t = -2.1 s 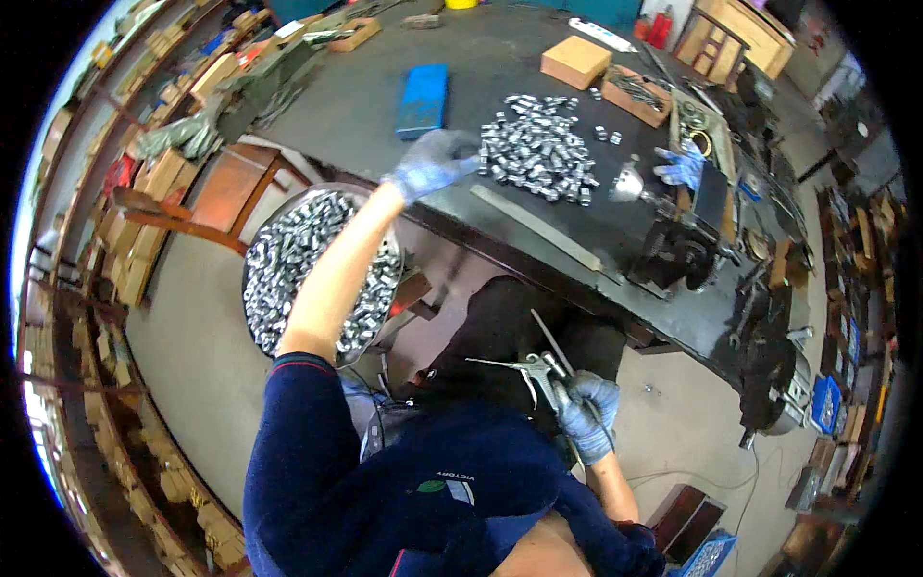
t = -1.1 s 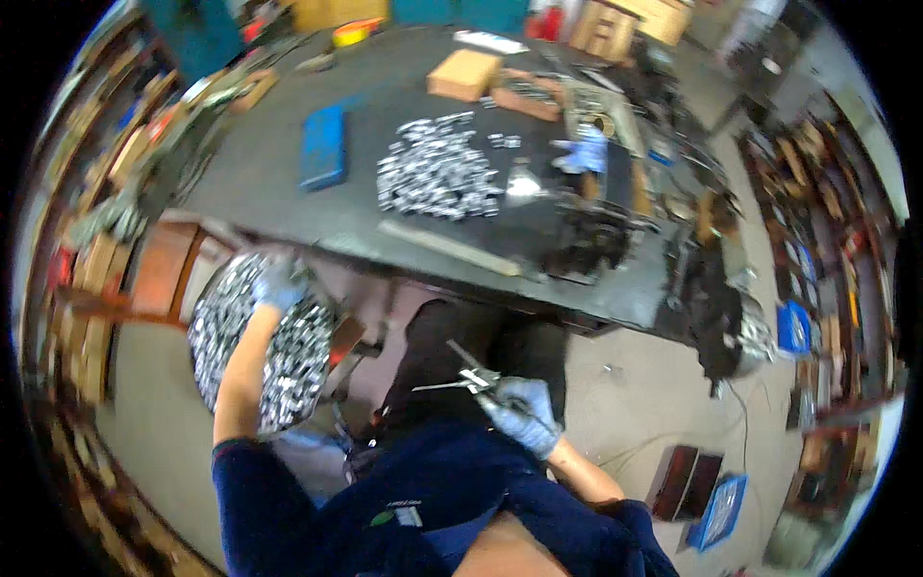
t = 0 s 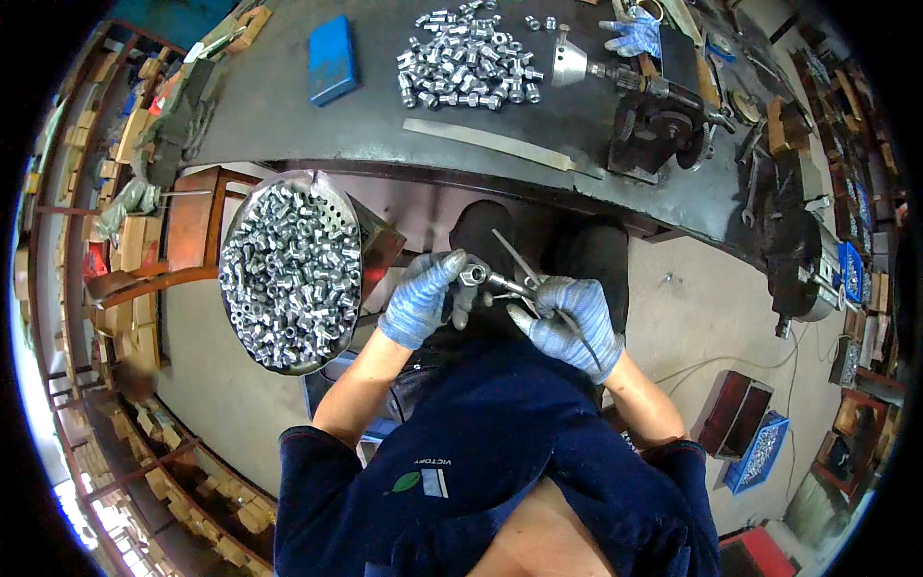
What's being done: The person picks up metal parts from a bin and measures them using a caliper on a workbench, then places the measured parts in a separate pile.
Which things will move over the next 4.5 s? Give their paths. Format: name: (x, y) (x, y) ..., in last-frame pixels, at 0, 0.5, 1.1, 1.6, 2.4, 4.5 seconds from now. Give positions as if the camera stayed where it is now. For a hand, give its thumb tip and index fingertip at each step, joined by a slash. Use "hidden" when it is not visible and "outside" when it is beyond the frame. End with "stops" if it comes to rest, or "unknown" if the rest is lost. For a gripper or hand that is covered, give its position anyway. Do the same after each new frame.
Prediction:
thin round metal file: (545, 291) (545, 293) (532, 320) (525, 301) (563, 290) (538, 301)
cylindrical steel plug gauge: (513, 287) (510, 281) (505, 326) (496, 302) (549, 294) (505, 291)
silver metal fitting: (472, 274) (479, 269) (450, 248) (459, 233) hidden hidden
left hand: (457, 252)/(483, 273) (484, 281)/(489, 254) (453, 250)/(455, 233) (466, 239)/(458, 220) (367, 141)/(360, 125) (476, 280)/(480, 262)
right hand: (509, 316)/(544, 320) (507, 308)/(538, 312) (504, 359)/(541, 355) (492, 320)/(524, 326) (541, 308)/(563, 321) (498, 321)/(534, 324)

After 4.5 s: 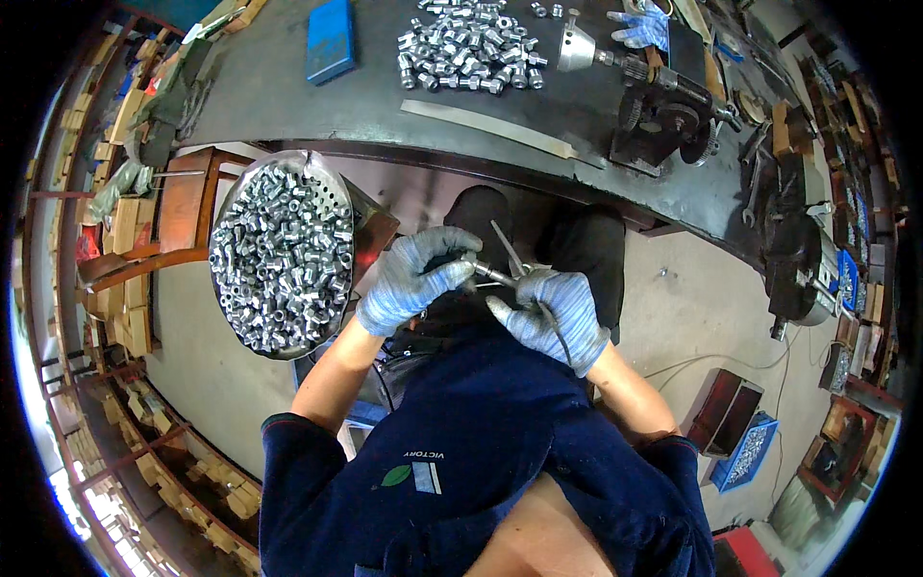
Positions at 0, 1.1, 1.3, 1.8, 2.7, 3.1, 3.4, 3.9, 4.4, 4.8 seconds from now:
thin round metal file: (534, 290) (509, 305) (515, 284) (564, 304) (558, 296) (549, 293) (556, 297) (546, 299) (539, 294) (528, 300)
cylindrical steel plug gauge: (500, 278) (467, 301) (485, 286) (538, 303) (538, 290) (530, 292) (535, 294) (524, 299) (498, 286) (489, 289)
silver metal fitting: (467, 263) (454, 254) (460, 225) (498, 53) hidden hidden hidden hidden hidden hidden
silver metal fitting: hidden hidden hidden hidden hidden hidden hidden (295, 228) (445, 266) (462, 279)
left hand: (470, 266)/(475, 248) (459, 258)/(458, 243) (466, 231)/(462, 218) (502, 62)/(490, 46) (279, 220)/(279, 206) (280, 244)/(279, 225) (276, 244)/(278, 233) (301, 228)/(307, 217) (430, 251)/(459, 256) (461, 266)/(466, 262)
right hand: (492, 309)/(529, 313) (469, 328)/(497, 326) (485, 308)/(513, 313) (533, 326)/(561, 336) (537, 310)/(562, 320) (529, 312)/(554, 320) (533, 313)/(557, 321) (518, 319)/(550, 324) (495, 317)/(538, 321) (482, 320)/(522, 319)

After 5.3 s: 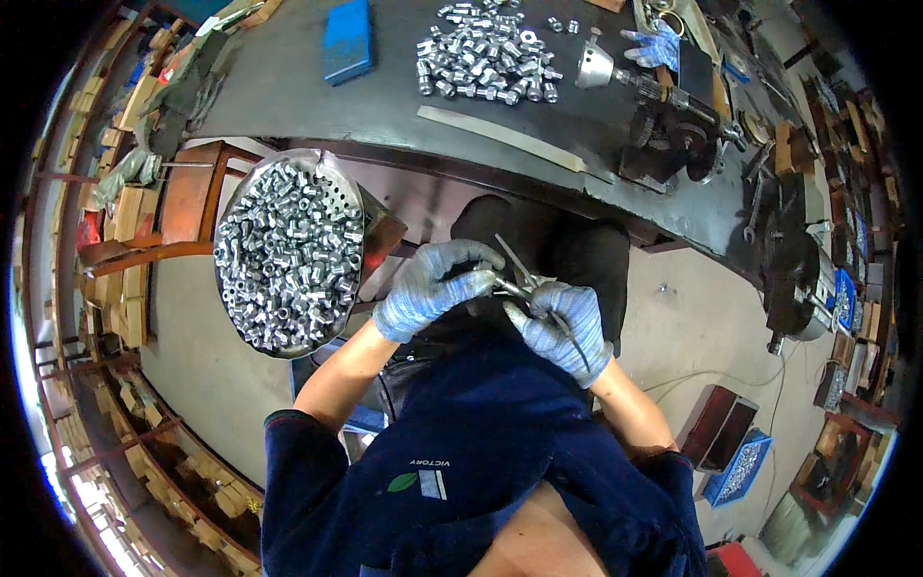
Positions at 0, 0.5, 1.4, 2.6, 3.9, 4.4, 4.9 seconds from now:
thin round metal file: (547, 301) (561, 322) (585, 289) (574, 301) (563, 292) (554, 283) (550, 298)
cylindrical steel plug gauge: (515, 290) (535, 327) (561, 288) (559, 299) (533, 282) (521, 273) (516, 284)
silver metal fitting: (485, 271) (451, 246) (478, 198) hidden hidden hidden hidden
left hand: (491, 280)/(499, 266) (462, 248)/(460, 231) (488, 209)/(478, 191) (286, 229)/(282, 215) (453, 247)/(489, 254) (457, 244)/(488, 254) (485, 271)/(501, 257)
right hand: (507, 311)/(536, 320) (531, 357)/(572, 359) (548, 310)/(573, 326) (553, 311)/(572, 323) (524, 308)/(555, 313) (515, 300)/(546, 305) (513, 310)/(544, 316)

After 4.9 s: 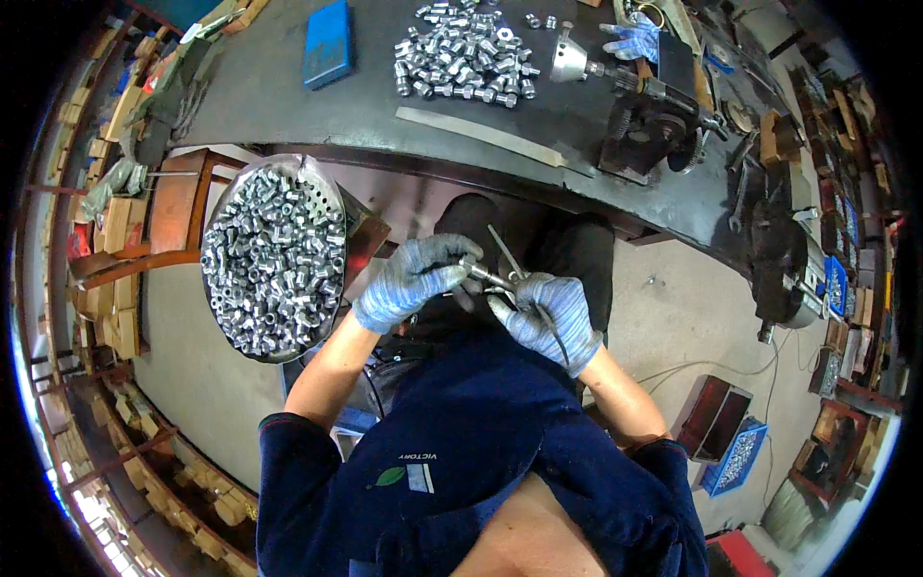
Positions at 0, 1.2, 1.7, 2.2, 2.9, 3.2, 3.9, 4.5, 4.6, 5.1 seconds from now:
thin round metal file: (532, 294) (532, 296) (521, 312) (527, 309) (530, 297) (545, 294) (556, 280) (540, 266) (536, 271) (545, 276)
cylindrical steel plug gauge: (498, 281) (514, 284) (541, 299) (510, 315) (502, 304) (519, 291) (528, 262) (530, 260) (520, 262) (531, 269)
silver air blow gun: (521, 286) (528, 303) (522, 292) (513, 290) stops
silver metal fitting: (467, 264) (471, 270) (476, 270) (439, 234) (438, 198) (454, 109) hidden hidden hidden hidden
left hand: (465, 269)/(481, 255) (482, 280)/(491, 267) (480, 285)/(491, 256) (443, 234)/(444, 219) (446, 204)/(441, 185) (461, 119)/(455, 99) (507, 237)/(514, 239) (283, 228)/(284, 215) (283, 240)/(285, 228) (302, 237)/(295, 229)
right hand: (495, 307)/(527, 313) (503, 298)/(516, 305) (539, 289)/(536, 303) (505, 346)/(539, 349) (494, 332)/(528, 340) (510, 317)/(538, 326) (514, 271)/(533, 285) (532, 272)/(548, 295) (527, 272)/(541, 295) (531, 290)/(543, 299)

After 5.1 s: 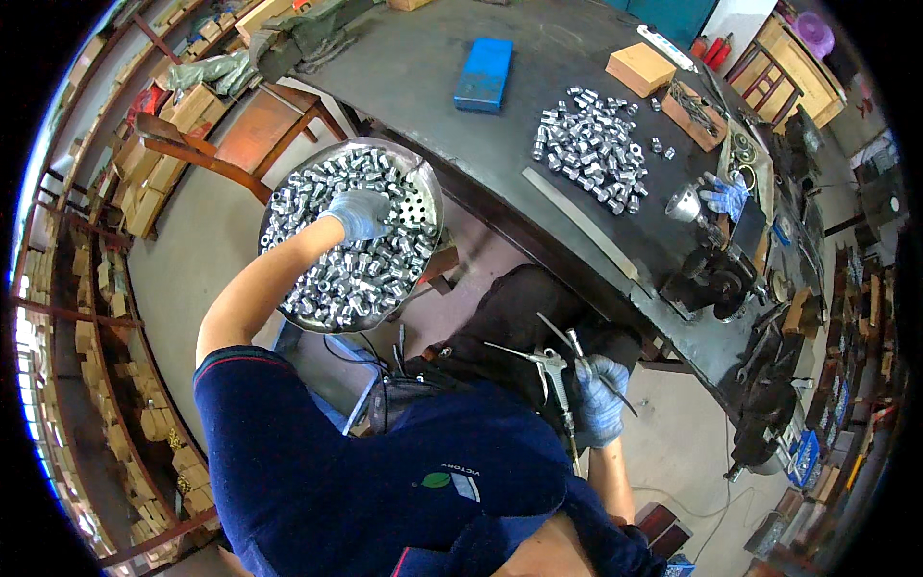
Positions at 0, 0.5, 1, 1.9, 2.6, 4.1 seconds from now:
thin round metal file: (587, 362) (586, 361) (583, 361) (567, 368) (564, 368) (550, 377)
cylindrical steel plug gauge: (578, 352) (577, 351) (575, 349) (542, 347) (543, 346) (516, 368)
silver metal fitting: hidden hidden hidden (508, 320) (523, 325) (468, 268)
left hand: (383, 229)/(378, 218) (373, 226)/(377, 221) (371, 218)/(368, 211) (504, 299)/(513, 321) (529, 334)/(534, 324) (477, 274)/(477, 265)
right hand: (572, 369)/(577, 380) (572, 367)/(575, 373) (572, 364)/(575, 381) (530, 371)/(553, 382) (528, 369)/(550, 379) (510, 395)/(536, 401)

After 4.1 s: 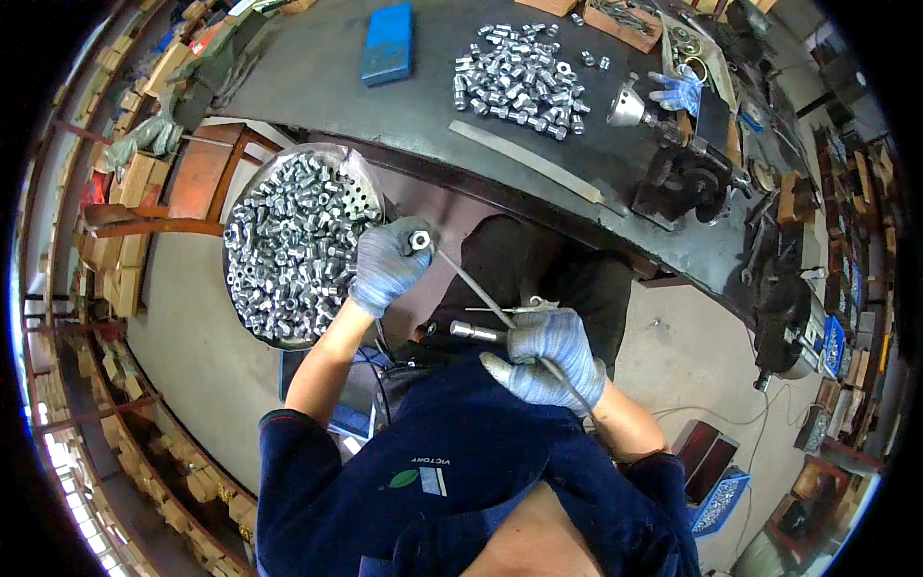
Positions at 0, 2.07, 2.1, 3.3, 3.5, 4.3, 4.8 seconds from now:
thin round metal file: (522, 335) (555, 319) (556, 319) (560, 321) (546, 318) (537, 317) (546, 311)
cylindrical steel plug gauge: (483, 335) (543, 317) (542, 318) (541, 314) (518, 309) (505, 302) (512, 293)
silver metal fitting: hidden hidden hidden (360, 209) (422, 256) (478, 287) (478, 272)
left hand: (429, 244)/(426, 236) (349, 232)/(363, 212) (348, 230)/(360, 212) (366, 206)/(366, 194) (411, 260)/(426, 241) (480, 277)/(486, 278) (488, 284)/(492, 266)
right hand: (483, 365)/(515, 364) (533, 335)/(557, 348) (534, 336)/(558, 349) (530, 337)/(558, 347) (511, 337)/(546, 343) (496, 334)/(528, 337) (508, 323)/(536, 332)

